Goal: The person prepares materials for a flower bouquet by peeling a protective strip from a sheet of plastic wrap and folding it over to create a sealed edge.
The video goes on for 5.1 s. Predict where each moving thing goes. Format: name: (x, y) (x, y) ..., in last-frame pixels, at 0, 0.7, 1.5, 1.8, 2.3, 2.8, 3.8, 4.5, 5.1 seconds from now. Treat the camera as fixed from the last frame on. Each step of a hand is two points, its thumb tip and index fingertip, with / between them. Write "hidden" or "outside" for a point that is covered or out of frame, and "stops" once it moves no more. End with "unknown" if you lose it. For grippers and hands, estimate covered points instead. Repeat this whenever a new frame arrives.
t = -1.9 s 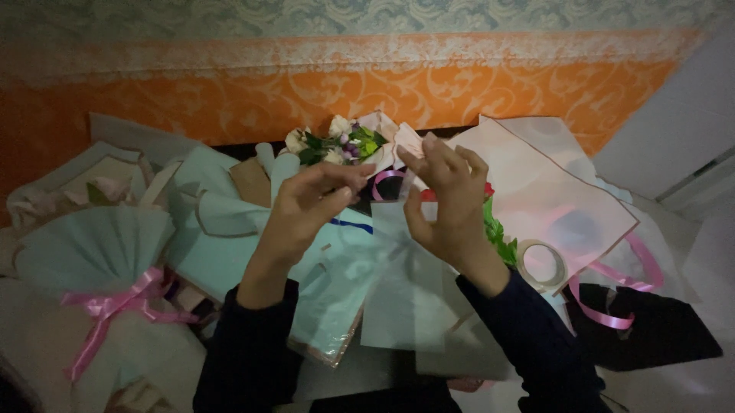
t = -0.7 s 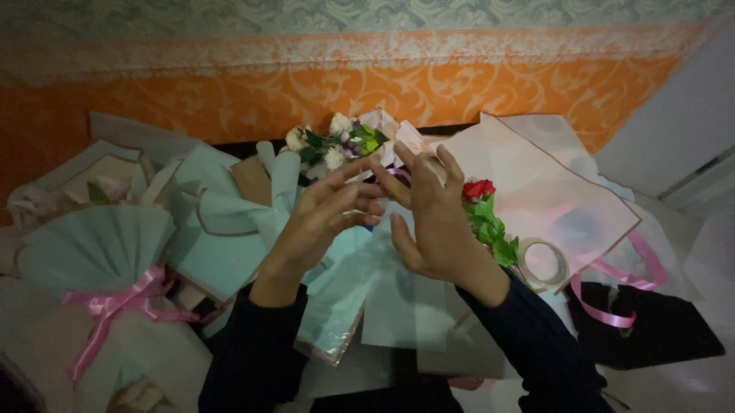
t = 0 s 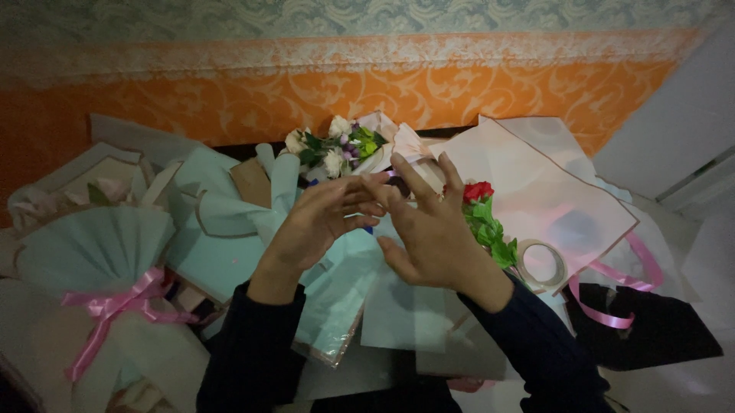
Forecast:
strip of clear adhesive tape: (379, 189) (373, 198) (373, 206) (379, 201) (385, 212) (397, 211) (390, 217) stops
left hand: (342, 183)/(377, 181) (336, 186)/(385, 179) (340, 194)/(376, 193) (339, 183)/(381, 187) (381, 217)/(397, 204) (376, 211)/(402, 195) (379, 215)/(408, 193) (384, 225)/(405, 188) (392, 236)/(414, 192)
right hand: (378, 235)/(372, 187) (362, 265)/(348, 226) (357, 283)/(328, 245) (353, 328)/(340, 285) (382, 221)/(386, 217) (416, 209)/(412, 207) (408, 215)/(409, 208) (411, 218)/(418, 213) (405, 215)/(411, 207)

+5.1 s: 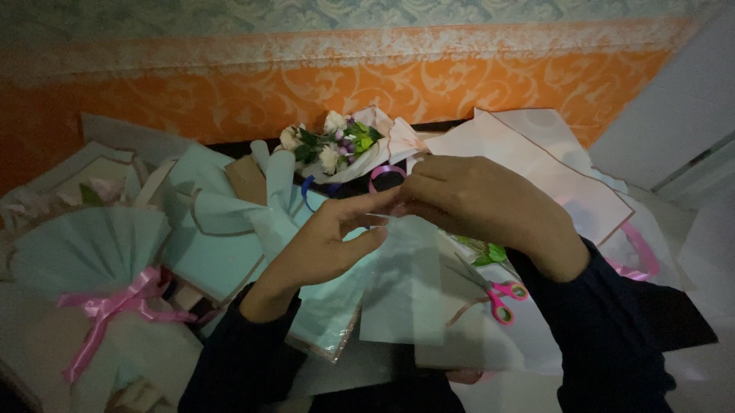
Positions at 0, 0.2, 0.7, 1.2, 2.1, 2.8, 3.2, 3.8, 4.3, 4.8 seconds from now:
strip of clear adhesive tape: (386, 216) (385, 216) (387, 219) (397, 216) (394, 221) (386, 224) (385, 222) (401, 237) (392, 229) (373, 228)
left hand: (388, 231)/(409, 186) (388, 231)/(409, 187) (391, 236)/(412, 187) (391, 241)/(405, 193) (391, 248)/(389, 198) (387, 244)/(387, 212) (383, 251)/(381, 202) (380, 255)/(377, 211) (383, 241)/(388, 245) (370, 219)/(374, 225)
right hand: (401, 209)/(407, 201) (407, 209)/(410, 201) (405, 206)/(406, 202) (407, 206)/(411, 202) (393, 242)/(395, 203) (400, 224)/(364, 209) (387, 219)/(373, 231) (403, 226)/(409, 237) (388, 215)/(397, 222) (379, 236)/(368, 209)

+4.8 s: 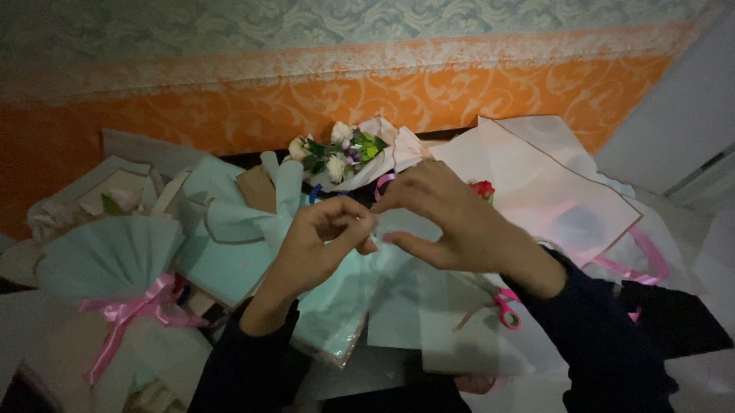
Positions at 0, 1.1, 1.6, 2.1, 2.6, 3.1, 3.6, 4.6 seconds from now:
strip of clear adhesive tape: (377, 229) (389, 202) (402, 202) (398, 228) (404, 250) (397, 267) (373, 273) (249, 367)
left hand: (374, 221)/(378, 227) (365, 245)/(380, 250) (372, 287)/(383, 293) (363, 332)/(376, 328) (364, 357)/(373, 343) (368, 359)/(367, 353) (340, 353)/(342, 350) (234, 388)/(235, 390)
right hand: (382, 237)/(372, 211) (415, 148)/(404, 147) (429, 121)/(431, 123) (435, 145)/(434, 139) (444, 168)/(443, 170) (419, 189)/(414, 185) (393, 199)/(393, 202) (303, 229)/(297, 226)

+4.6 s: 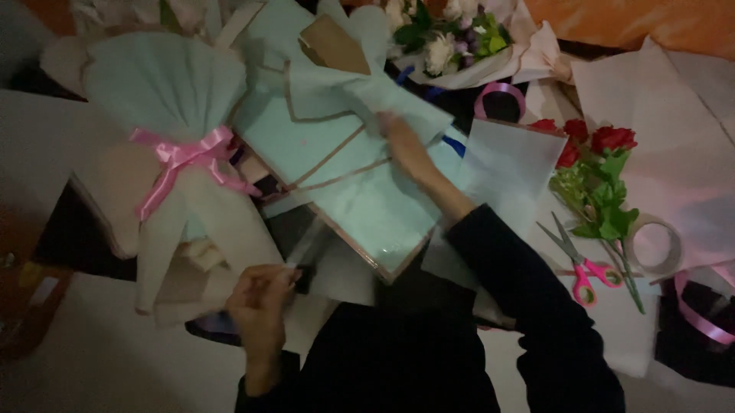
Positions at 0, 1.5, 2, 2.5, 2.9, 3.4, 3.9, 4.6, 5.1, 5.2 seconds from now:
strip of clear adhesive tape: (303, 255) (286, 309) (392, 343) (540, 298) (441, 274) (436, 274) (416, 281) (408, 284) (410, 290) (405, 298)
narrow mint paper strip with copper edge: (325, 186) (340, 200) (416, 231) (421, 234) stops
left hand: (287, 271)/(286, 272) (263, 306)/(268, 328) (347, 359)/(343, 335) (507, 288)/(493, 272) (489, 290)/(467, 273) (391, 275)/(380, 265) (322, 271)/(314, 273) (323, 289)/(326, 281) (386, 309)/(391, 300) (407, 317)/(413, 310)
right hand: (389, 120)/(377, 114) (363, 199)/(369, 195) (434, 224)/(428, 226) (462, 230)/(426, 230) (439, 278)/(406, 283) (496, 277)/(472, 288) (503, 303)/(489, 287) (505, 292)/(489, 284) (440, 310)/(423, 255) (418, 327)/(399, 262)

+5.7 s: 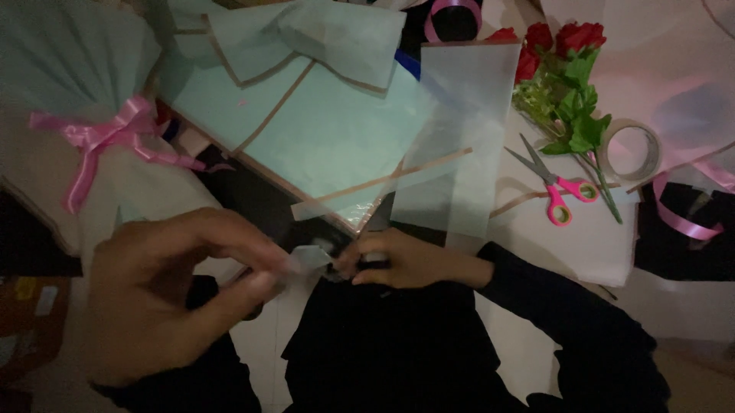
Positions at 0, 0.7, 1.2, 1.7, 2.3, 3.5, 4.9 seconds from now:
strip of clear adhesive tape: (312, 260) (353, 227) (374, 219) (378, 222) (387, 195) (387, 184) (387, 179)
left hand: (277, 275)/(281, 252) (233, 251)/(231, 225) (264, 233)/(261, 220) (275, 235)/(274, 228) (301, 211)/(298, 215) stops
right hand: (357, 284)/(342, 272) (469, 216)/(462, 209) (489, 219)/(488, 210) (485, 214)/(476, 193) (482, 176)/(472, 176) (469, 158)/(467, 160) (458, 143)/(462, 150)

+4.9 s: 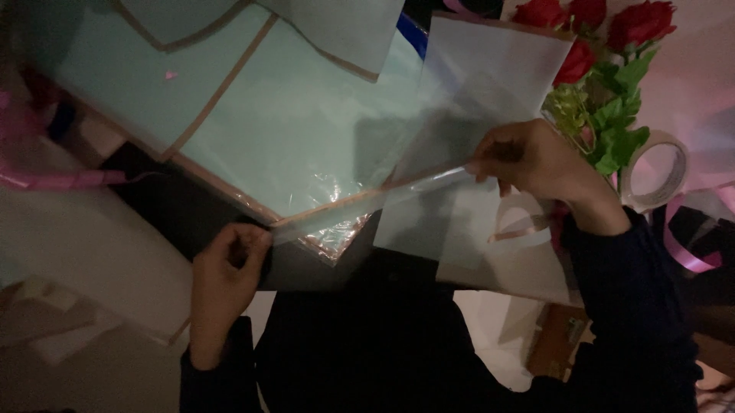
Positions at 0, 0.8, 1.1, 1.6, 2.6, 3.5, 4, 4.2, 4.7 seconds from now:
left hand: (267, 233)/(263, 237) (274, 232)/(266, 236) (276, 233)/(265, 239) (277, 233)/(267, 239) (272, 237)/(239, 244) stops
right hand: (466, 164)/(470, 171) (459, 174)/(460, 171) (454, 174)/(459, 171) stops

